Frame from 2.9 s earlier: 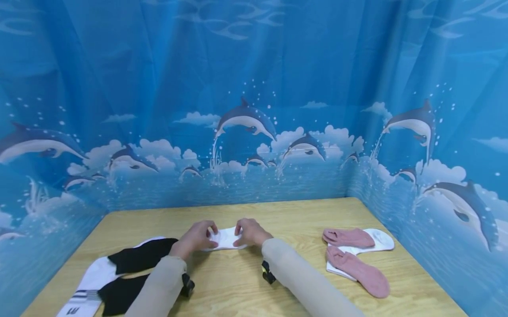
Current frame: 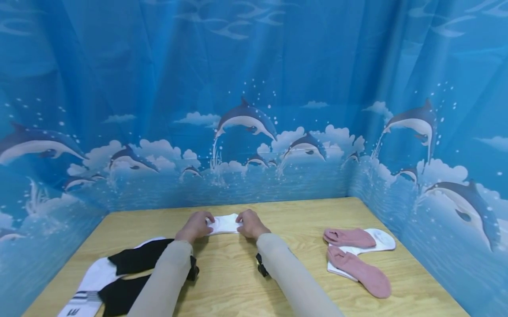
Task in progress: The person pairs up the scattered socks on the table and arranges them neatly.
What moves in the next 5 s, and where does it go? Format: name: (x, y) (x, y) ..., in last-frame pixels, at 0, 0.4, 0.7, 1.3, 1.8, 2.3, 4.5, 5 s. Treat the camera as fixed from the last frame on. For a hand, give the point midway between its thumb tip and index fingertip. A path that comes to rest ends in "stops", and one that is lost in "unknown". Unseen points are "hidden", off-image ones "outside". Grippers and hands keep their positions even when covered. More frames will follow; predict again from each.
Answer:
left hand: (212, 227) (210, 228) (211, 226) (249, 223) (273, 236) (301, 244) (336, 251) (335, 253)
right hand: (236, 226) (235, 227) (236, 224) (256, 228) (311, 237) (353, 252) unknown

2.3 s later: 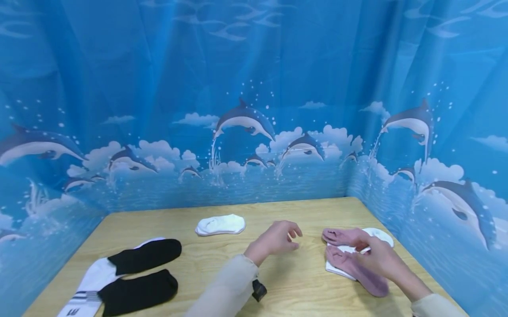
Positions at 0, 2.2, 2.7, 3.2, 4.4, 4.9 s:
pink ankle sock: (357, 269) (359, 269) (359, 269) (358, 267) (346, 250) (339, 249)
left hand: (300, 243) (334, 250) (333, 253) (333, 251) (322, 238) (313, 238)

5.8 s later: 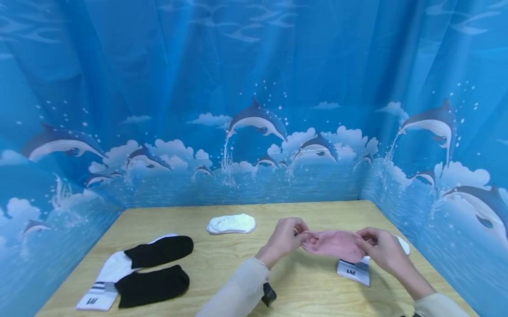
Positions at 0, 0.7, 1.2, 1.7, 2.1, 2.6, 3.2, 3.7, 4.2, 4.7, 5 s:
pink ankle sock: (335, 244) (325, 240) (321, 238) (314, 235) (309, 233) (303, 231) (299, 227) (295, 225) (293, 224) stops
left hand: (310, 235) (301, 233) (296, 231) (289, 229) (285, 227) (280, 224) (275, 222) (272, 220) (270, 219) stops
right hand: (354, 240) (345, 233) (339, 230) (333, 228) (328, 226) (322, 223) (317, 220) (313, 218) (310, 216) stops

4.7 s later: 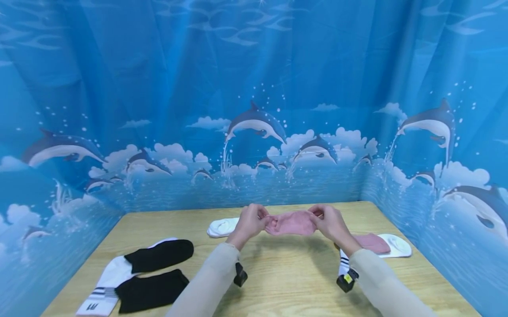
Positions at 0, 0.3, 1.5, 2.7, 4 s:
right hand: (309, 216) (308, 215) (306, 217) (301, 219) (301, 222)

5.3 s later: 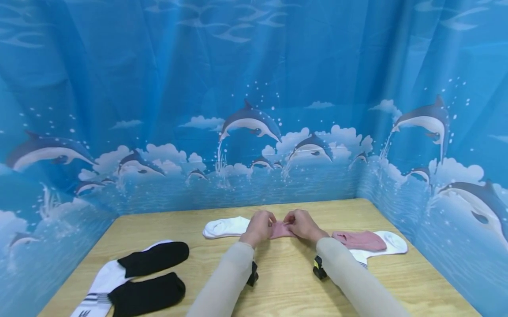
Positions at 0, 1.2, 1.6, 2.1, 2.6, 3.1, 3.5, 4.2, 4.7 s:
left hand: (273, 226) (271, 231) (271, 232) (272, 224) (291, 226) (303, 228) (317, 233) (326, 235) (332, 235)
right hand: (286, 225) (296, 231) (296, 230) (300, 225) (326, 224) (349, 228) (359, 231) (372, 235) (377, 236)

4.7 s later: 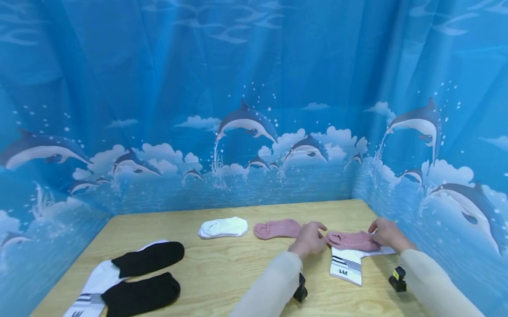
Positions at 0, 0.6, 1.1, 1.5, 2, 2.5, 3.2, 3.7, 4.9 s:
pink ankle sock: (352, 240) (354, 242) (356, 244) (353, 238) (340, 234) (333, 232) (324, 232) (315, 233) (296, 230)
left hand: (327, 235) (329, 238) (334, 238) (330, 234) (318, 232) (313, 229) (304, 228) (297, 228) (281, 225)
right hand: (371, 236) (373, 239) (371, 239) (368, 233) (355, 228) (349, 226) (341, 225) (335, 224) (317, 219)

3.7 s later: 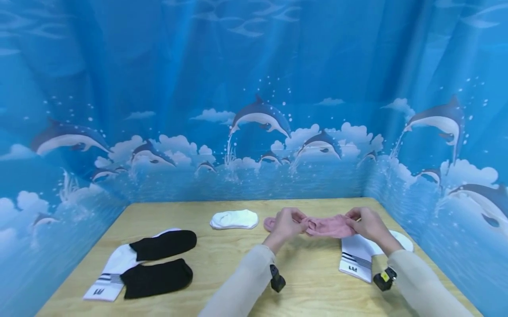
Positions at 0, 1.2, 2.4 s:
pink ankle sock: (330, 227) (311, 223) (299, 220)
left hand: (308, 224) (291, 220) (279, 216)
right hand: (346, 221) (328, 215) (316, 212)

